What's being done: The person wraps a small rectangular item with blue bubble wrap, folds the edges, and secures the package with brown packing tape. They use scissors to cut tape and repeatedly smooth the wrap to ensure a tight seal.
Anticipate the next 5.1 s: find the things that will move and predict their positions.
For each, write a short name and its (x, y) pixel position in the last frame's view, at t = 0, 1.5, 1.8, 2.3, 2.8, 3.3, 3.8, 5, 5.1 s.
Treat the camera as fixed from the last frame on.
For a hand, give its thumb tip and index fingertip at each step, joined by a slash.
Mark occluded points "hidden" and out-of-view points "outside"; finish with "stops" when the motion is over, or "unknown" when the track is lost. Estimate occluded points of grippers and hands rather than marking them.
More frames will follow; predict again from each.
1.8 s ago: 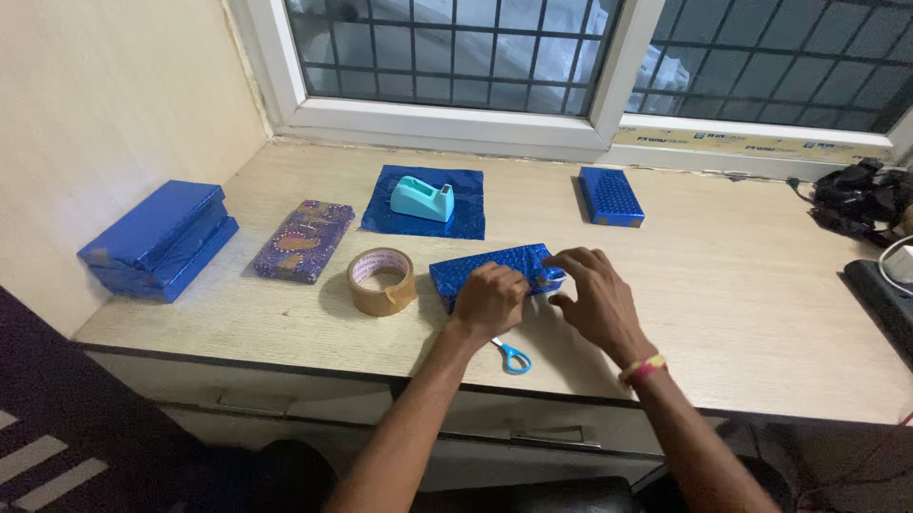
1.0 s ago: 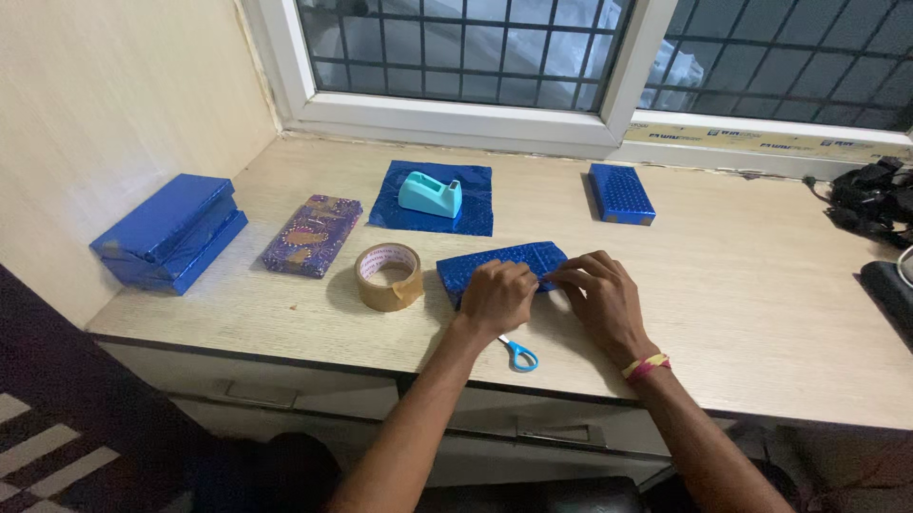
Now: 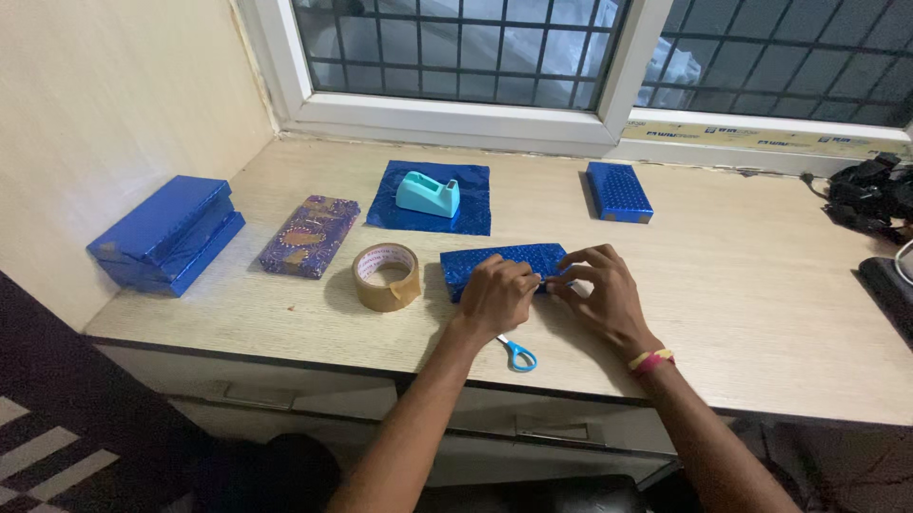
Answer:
long box in shiny blue wrap: (505, 271) (540, 262) stops
small blue-handled scissors: (509, 346) (509, 346) (509, 346) (509, 346) (509, 346) (490, 344) (485, 358) stops
left hand: (532, 284)/(536, 282) (510, 269)/(513, 270) (506, 250)/(506, 249) (402, 272)/(397, 263) (396, 294)/(390, 289) (399, 302)/(396, 291) (399, 307)/(396, 300) stops
right hand: (552, 288)/(557, 286) (573, 280)/(575, 271) (571, 279)/(572, 263) (559, 280)/(554, 271) (506, 333)/(495, 314) (524, 354)/(490, 329) (485, 344)/(471, 298) (435, 331)/(405, 280) (435, 330)/(403, 281)

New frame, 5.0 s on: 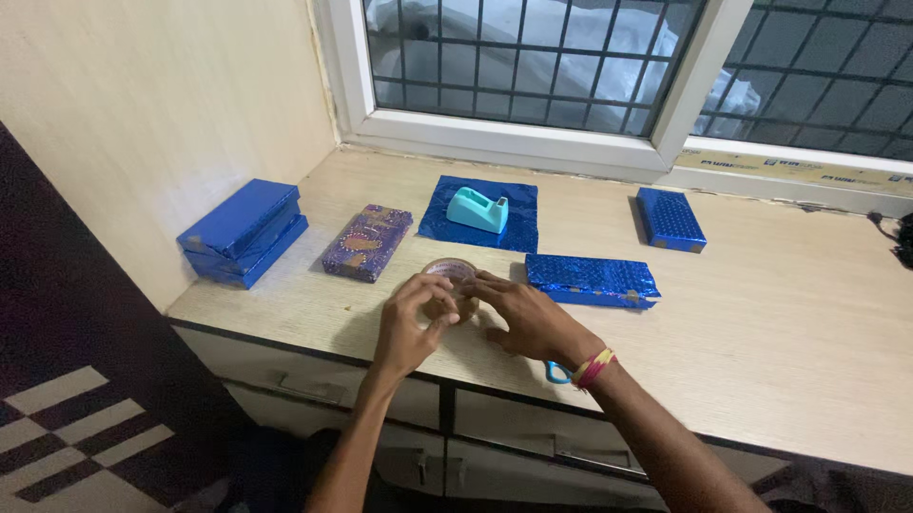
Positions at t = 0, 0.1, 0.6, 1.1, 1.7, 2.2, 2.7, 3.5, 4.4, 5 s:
small blue-handled scissors: (553, 368) (553, 368) (553, 368) (545, 348) (547, 341) (494, 305) (479, 301) (490, 299) (523, 314) (525, 307)
left hand: (459, 310)/(448, 308) (457, 313)/(450, 308) (450, 306)/(447, 295) (437, 302)/(444, 294) (434, 307)/(442, 296) (432, 303)/(443, 297) (431, 302)/(442, 297) (411, 303)/(429, 278) (426, 317)/(492, 305) (511, 317)/(528, 309)
right hand: (487, 338)/(462, 287) (487, 338)/(460, 287) (483, 344)/(458, 287) (559, 360)/(543, 324) (556, 344)/(536, 329) (514, 326)/(502, 293) (491, 317)/(481, 291) (509, 323)/(501, 284) (517, 334)/(522, 307) (591, 296)/(590, 289)

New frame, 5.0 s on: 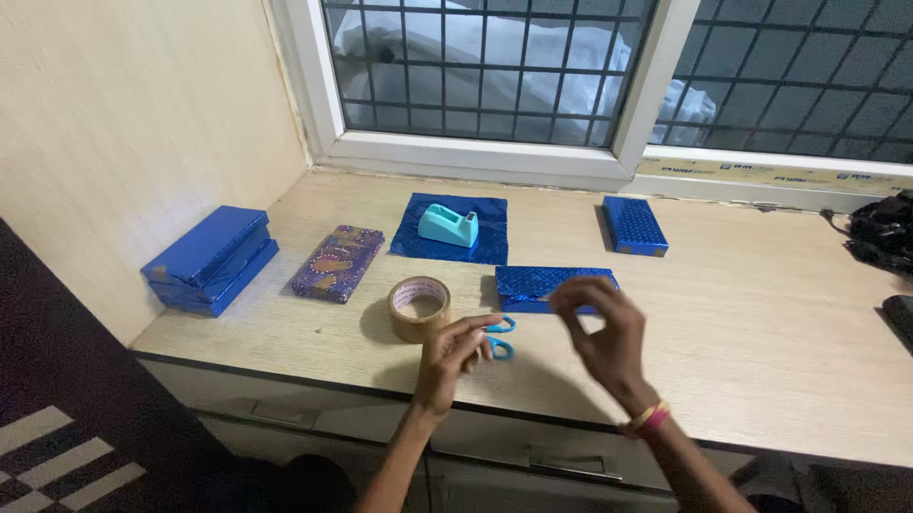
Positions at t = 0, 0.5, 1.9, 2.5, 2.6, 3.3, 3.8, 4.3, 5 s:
left hand: (480, 333)/(497, 322) (542, 325)/(542, 299) (541, 324)/(543, 294) (543, 316)/(538, 281) (548, 311)/(538, 276) (553, 313)/(552, 300) (555, 314)/(556, 303) (550, 317)/(559, 306) (532, 312)/(537, 303)
right hand: (557, 307)/(555, 299) (577, 288)/(573, 279) (566, 308)/(565, 303) (573, 302)/(570, 293) (577, 303)/(574, 294) (568, 327)/(564, 313) (580, 306)/(581, 298) (568, 324)/(566, 316) (582, 319)/(584, 314)

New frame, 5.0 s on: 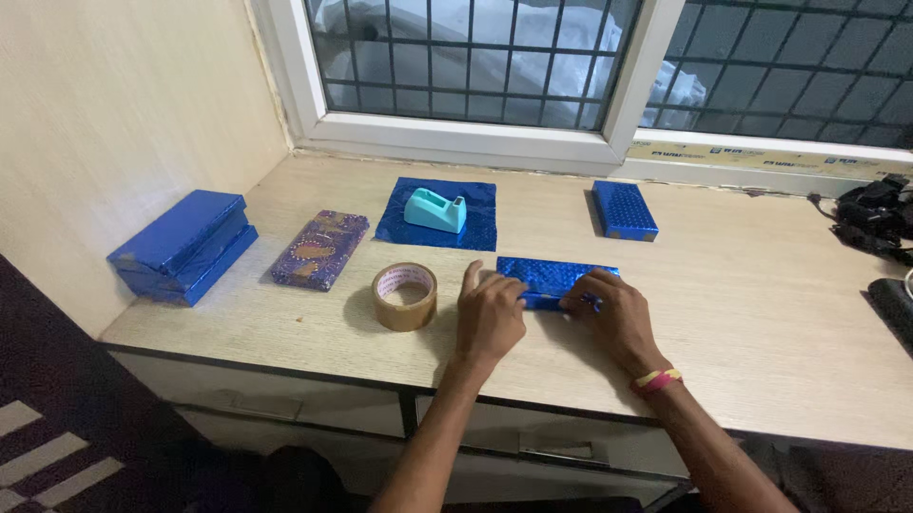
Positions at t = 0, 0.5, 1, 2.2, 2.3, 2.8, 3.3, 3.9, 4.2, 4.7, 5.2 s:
long box in shiny blue wrap: (558, 284) (581, 279) (591, 274) stops
brown packing tape roll: (405, 296) (405, 296) (400, 290) (439, 296) (439, 296) (439, 296) (439, 296) (439, 296) (439, 296) (421, 292) (425, 294)
small blue-handled scissors: (455, 317) (455, 317) (455, 317) (455, 317) (455, 317) (455, 317) (455, 317) (455, 317) (455, 317) (500, 292) (468, 290)
left hand: (520, 298)/(525, 288) (511, 287)/(512, 284) (430, 304)/(434, 283) (431, 339)/(431, 327) (443, 330)/(442, 313) (541, 327)/(551, 294) (533, 303)/(560, 280) (536, 299)/(558, 282) (535, 307)/(542, 289) (494, 292)/(500, 279) (532, 292)/(540, 277)
right hand: (571, 305)/(572, 300) (590, 296)/(587, 295) (573, 297)/(580, 282) (565, 301)/(568, 286) (565, 304)/(567, 290) (562, 299)/(561, 292) (570, 287)/(570, 277) (573, 288)/(575, 280) (597, 273)/(599, 269) (583, 279)/(583, 274) (572, 272)/(573, 266)

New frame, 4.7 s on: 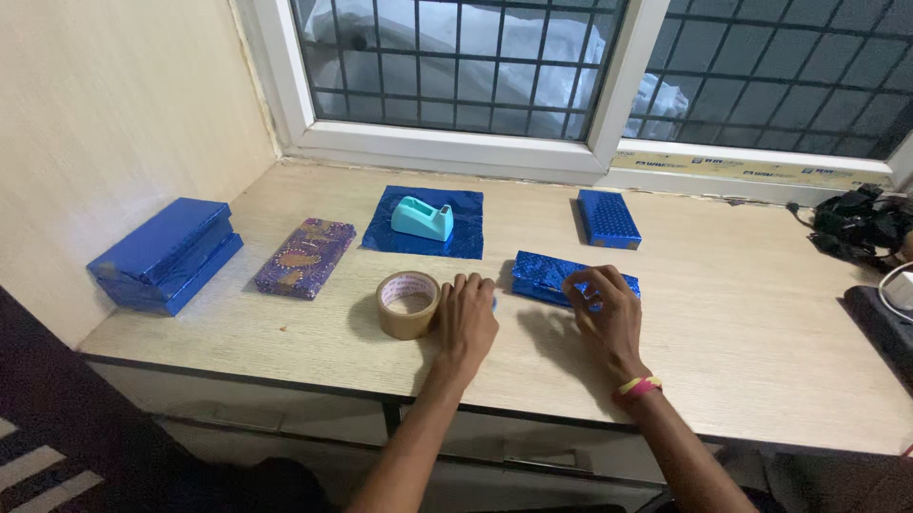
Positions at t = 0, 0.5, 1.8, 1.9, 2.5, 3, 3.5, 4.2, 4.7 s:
long box in shiny blue wrap: (575, 282) (578, 286) (568, 292) (565, 291) (557, 288) (557, 290) (555, 291) stops
small blue-handled scissors: (486, 304) (452, 299) stops
left hand: (481, 303)/(487, 290) (519, 303)/(527, 288) (530, 315)/(530, 267) (529, 312)/(532, 272) (523, 303)/(526, 282) (522, 311)/(525, 285) (523, 314)/(522, 284) (526, 315)/(525, 292) (524, 309)/(528, 299)
right hand: (568, 290)/(568, 284) (557, 283)/(558, 277) (543, 297)/(545, 287) (541, 300)/(542, 288) (536, 312)/(540, 290) (537, 302)/(536, 293) (539, 309)/(536, 299) (536, 313)/(535, 307) (536, 319)/(534, 311)

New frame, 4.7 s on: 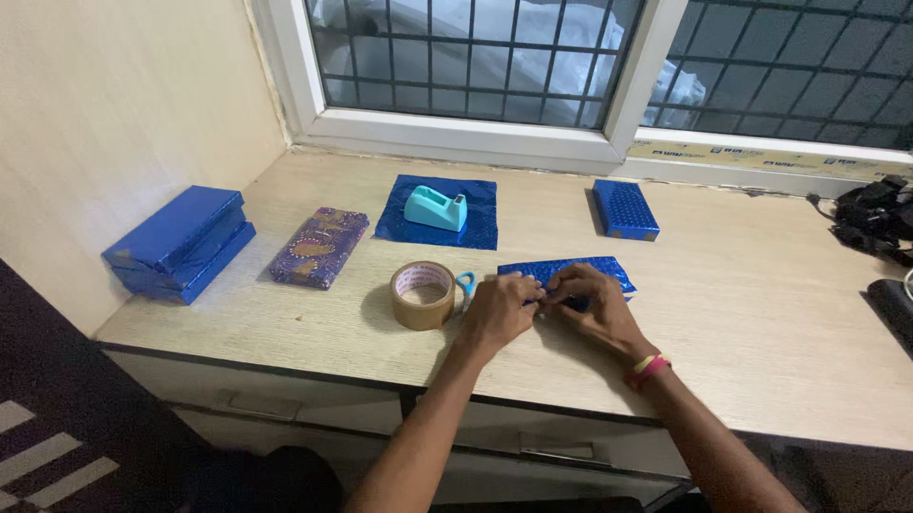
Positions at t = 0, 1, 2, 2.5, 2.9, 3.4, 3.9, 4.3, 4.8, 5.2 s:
long box in shiny blue wrap: (566, 282) (568, 283) (566, 280) (568, 278) (557, 276) (567, 270) (561, 273) (556, 269) (551, 272) (545, 276)
left hand: (537, 300)/(541, 290) (536, 304)/(534, 297) (522, 294)/(517, 285) (536, 293)/(533, 287) (529, 293)/(529, 289) (524, 284)/(518, 283) (499, 273)/(519, 253) (514, 276)/(526, 270) (523, 294)/(540, 270) (530, 303)/(539, 273)
right hand: (550, 310)/(548, 302) (545, 306)/(548, 289) (549, 306)/(554, 272) (558, 299)/(555, 287) (560, 297)/(558, 284) (584, 283)/(577, 268) (580, 288)/(563, 279) (563, 306)/(566, 273) (565, 309)/(559, 276) (560, 314)/(552, 278)

